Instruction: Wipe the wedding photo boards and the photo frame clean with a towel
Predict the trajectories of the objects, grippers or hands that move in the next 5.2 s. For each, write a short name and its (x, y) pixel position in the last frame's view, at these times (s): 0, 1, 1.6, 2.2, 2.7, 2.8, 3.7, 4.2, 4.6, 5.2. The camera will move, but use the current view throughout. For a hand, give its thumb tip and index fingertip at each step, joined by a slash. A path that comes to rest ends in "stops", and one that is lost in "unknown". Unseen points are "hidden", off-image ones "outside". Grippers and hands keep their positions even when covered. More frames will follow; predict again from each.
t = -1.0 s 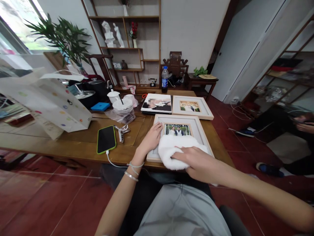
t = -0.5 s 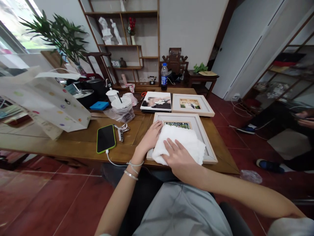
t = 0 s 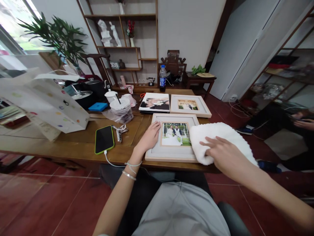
white towel: (220, 141) (164, 107) (196, 116) (180, 127) (199, 125) (212, 123) (195, 117) (195, 149) (194, 124) (196, 133)
right hand: (216, 155)/(207, 157) (171, 116)/(160, 114) (201, 124)/(189, 123) (186, 135)/(172, 134) (213, 134)/(202, 132) (221, 129)/(213, 125) (200, 129)/(189, 123) (207, 168)/(187, 159) (196, 134)/(186, 126) (198, 148)/(183, 141)

